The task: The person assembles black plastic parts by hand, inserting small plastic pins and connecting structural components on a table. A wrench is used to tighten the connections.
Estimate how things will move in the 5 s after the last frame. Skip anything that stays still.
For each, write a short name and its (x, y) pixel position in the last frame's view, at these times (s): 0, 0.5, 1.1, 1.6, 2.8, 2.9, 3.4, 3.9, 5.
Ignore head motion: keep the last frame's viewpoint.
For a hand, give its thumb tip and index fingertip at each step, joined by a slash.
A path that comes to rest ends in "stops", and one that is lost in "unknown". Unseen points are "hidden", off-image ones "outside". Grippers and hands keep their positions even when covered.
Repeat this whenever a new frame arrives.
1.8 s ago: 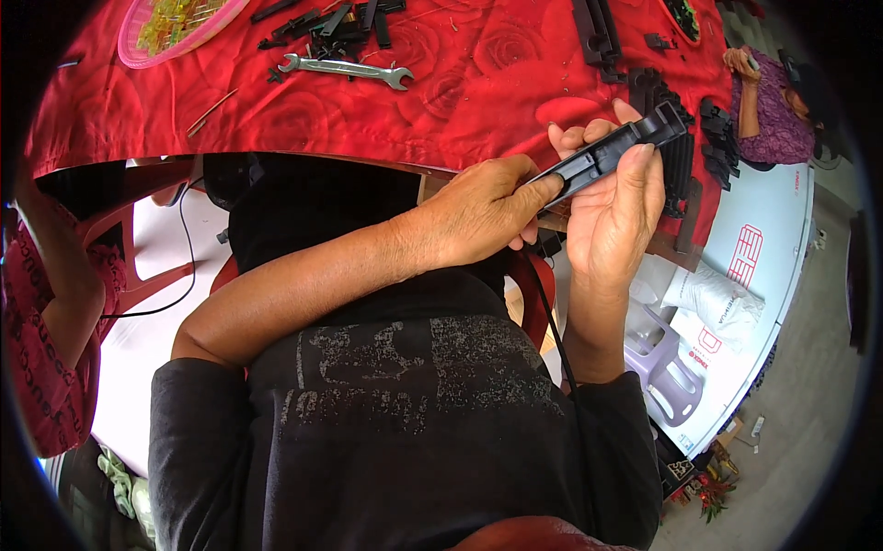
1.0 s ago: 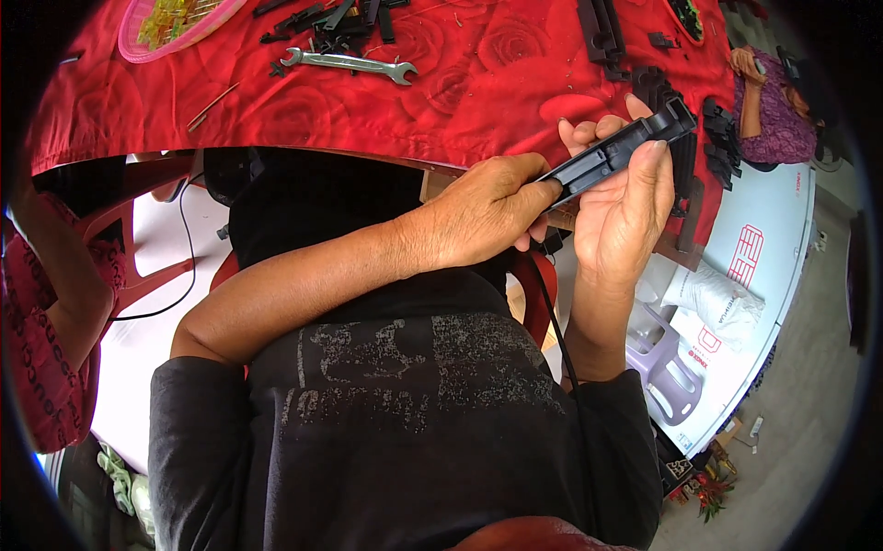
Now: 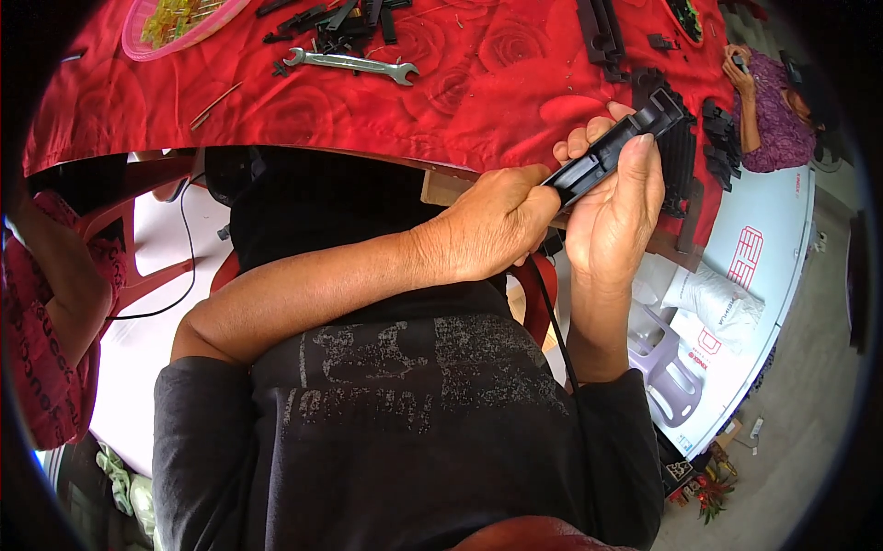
long black plastic channel part: (588, 168) (595, 168) (594, 163) (593, 161) (572, 150) (572, 150) (586, 161) (587, 168) (588, 173)
left hand: (547, 192)/(534, 240) (549, 190)/(545, 214) (584, 168)/(566, 203) (584, 165)/(569, 198) (566, 152)/(563, 189) (569, 155)/(553, 201) (567, 172)/(553, 208) (573, 181)/(549, 219) (557, 198)/(548, 213)
right hand: (650, 139)/(610, 107) (658, 148)/(616, 106) (660, 145)/(612, 99) (652, 148)/(609, 113) (621, 130)/(580, 102) (625, 131)/(582, 102) (651, 141)/(601, 107) (654, 156)/(605, 118) (664, 154)/(617, 112)

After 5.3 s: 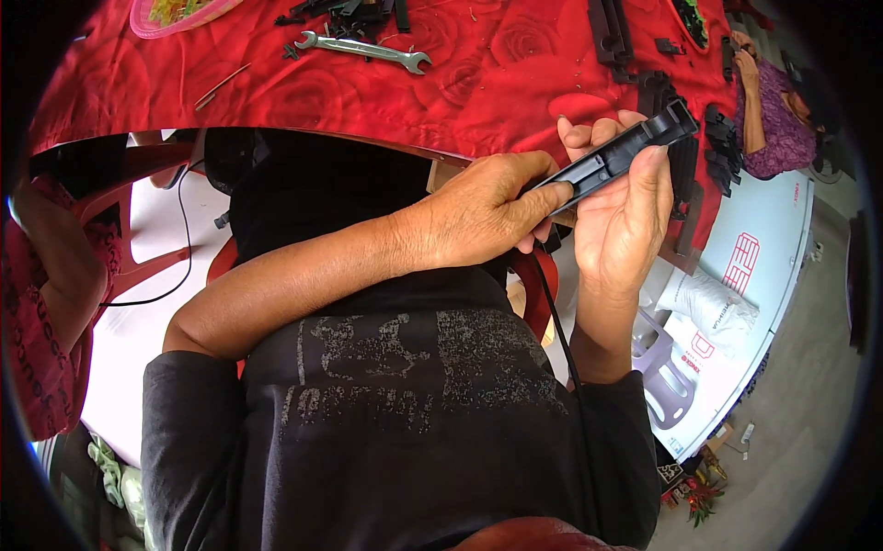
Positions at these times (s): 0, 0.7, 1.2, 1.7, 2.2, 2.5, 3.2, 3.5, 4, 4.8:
long black plastic channel part: (596, 169) (599, 188) (594, 174) (589, 165) (564, 135) (554, 129) (534, 97) (549, 107) (557, 112) (551, 115)
silver open-ended wrench: (362, 48) (362, 48) (362, 48) (362, 48) (362, 48) (362, 48) (362, 48) (362, 48) (366, 60) (360, 70)
left hand: (571, 191)/(554, 209) (578, 202)/(563, 227) (581, 190)/(568, 224) (575, 177)/(557, 224) (557, 150)/(544, 181) (542, 214)/(507, 151) (528, 172)/(487, 134) (396, 74)/(397, 55) (370, 65)/(374, 49) (363, 67)/(359, 52)
right hand: (666, 153)/(626, 115) (694, 205)/(627, 128) (676, 173)/(611, 122) (668, 158)/(601, 125) (637, 110)/(579, 91) (619, 88)/(563, 70) (537, 99)/(538, 68) (553, 106)/(559, 72) (557, 115)/(566, 84) (560, 102)/(574, 84)

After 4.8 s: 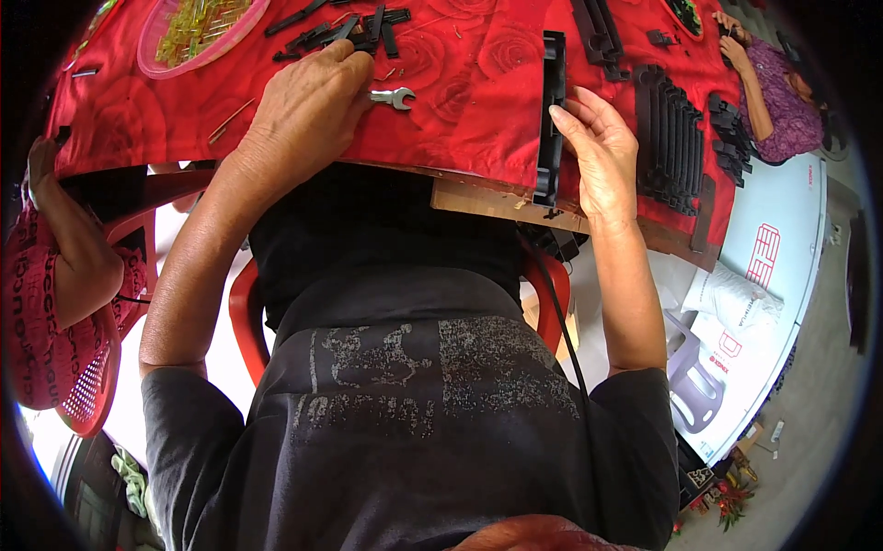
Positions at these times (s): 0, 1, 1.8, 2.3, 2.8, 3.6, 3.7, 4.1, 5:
long black plastic channel part: (550, 121) (551, 124) (548, 144) (540, 137) stops
silver open-ended wrench: (359, 96) (425, 78) (617, 84) hidden hidden hidden hidden hidden hidden
left hand: (362, 93)/(357, 79) (418, 85)/(436, 65) (625, 77)/(628, 90) (535, 50)/(514, 46) (563, 51)/(545, 39) (551, 57)/(531, 46) (557, 61)/(535, 50) (554, 60)/(532, 49) (549, 59)/(530, 48)
right hand: (556, 108)/(570, 88) (565, 151)/(574, 132) (551, 146)/(552, 120) (540, 143)/(542, 124) (533, 143)/(535, 127) (535, 146)/(542, 138) stops

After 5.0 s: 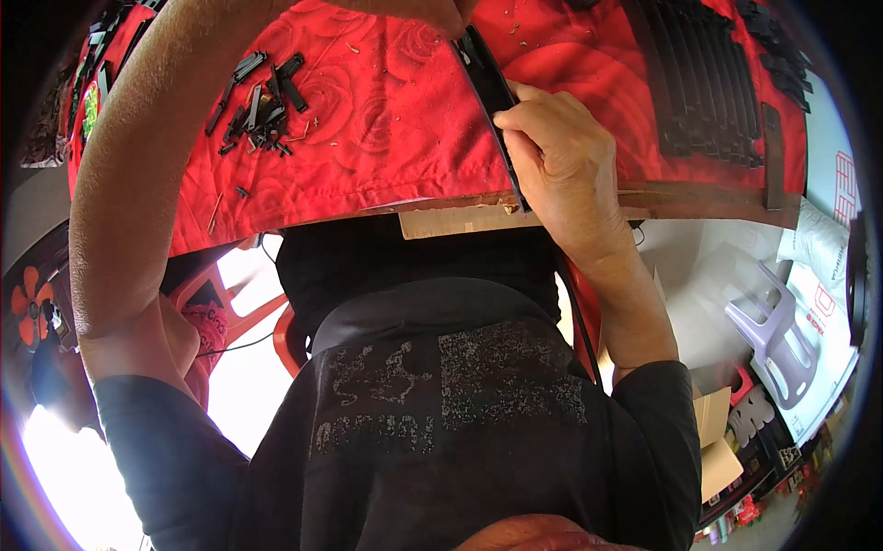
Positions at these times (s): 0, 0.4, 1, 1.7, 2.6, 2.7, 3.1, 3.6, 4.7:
long black plastic channel part: (501, 117) (499, 117) (498, 111) (494, 98) stops
left hand: (458, 25)/(440, 20) (483, 38)/(487, 32) (453, 29)/(430, 33) (450, 44)/(441, 45) (462, 42)/(437, 41) (465, 39)/(438, 39) (477, 35)/(450, 31) (475, 30)/(452, 23) (463, 32)/(446, 32)

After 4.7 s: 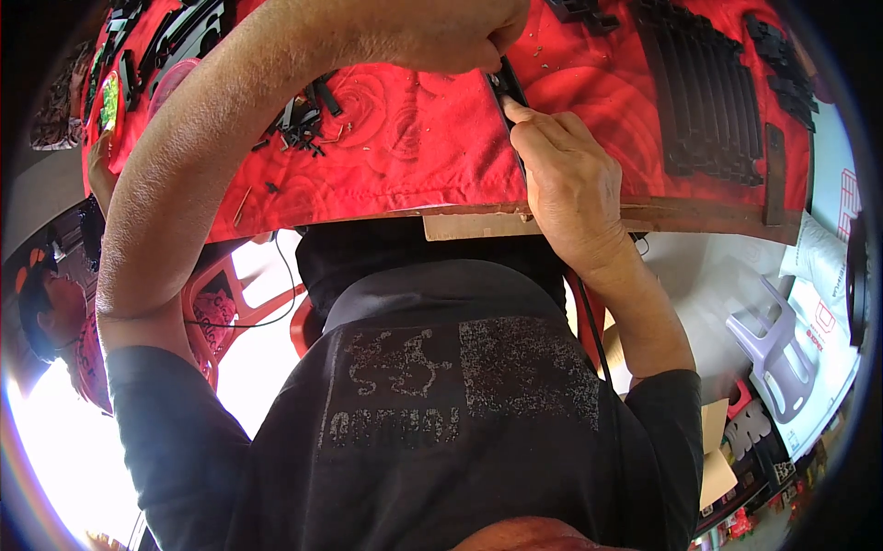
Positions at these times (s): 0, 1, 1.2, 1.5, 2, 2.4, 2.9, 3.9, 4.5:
left hand: (489, 53)/(472, 51) (495, 55)/(478, 52) (497, 56)/(477, 55) (488, 55)/(464, 56) (495, 53)/(469, 54) (485, 51)/(457, 54) (483, 54)/(451, 58) (502, 69)/(491, 65) (468, 68)/(452, 60)

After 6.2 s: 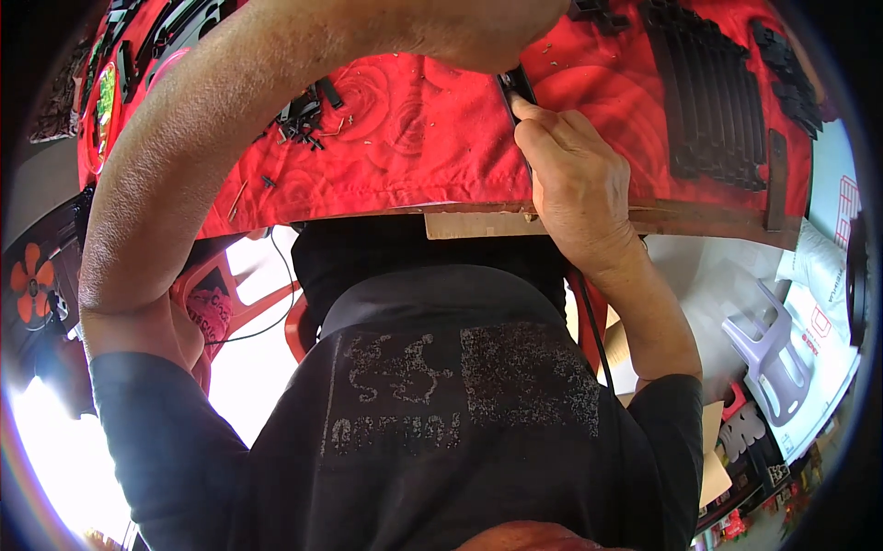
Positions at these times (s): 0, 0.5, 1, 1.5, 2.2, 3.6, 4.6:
long black plastic channel part: (520, 110) (521, 110) (519, 110) (518, 110) (518, 112) (528, 165) (521, 106)
left hand: (481, 40)/(459, 46) (482, 41)/(463, 44) (483, 38)/(453, 37) (496, 37)/(466, 33) (482, 39)/(457, 37) (476, 98)/(473, 79) (390, 91)/(385, 79)

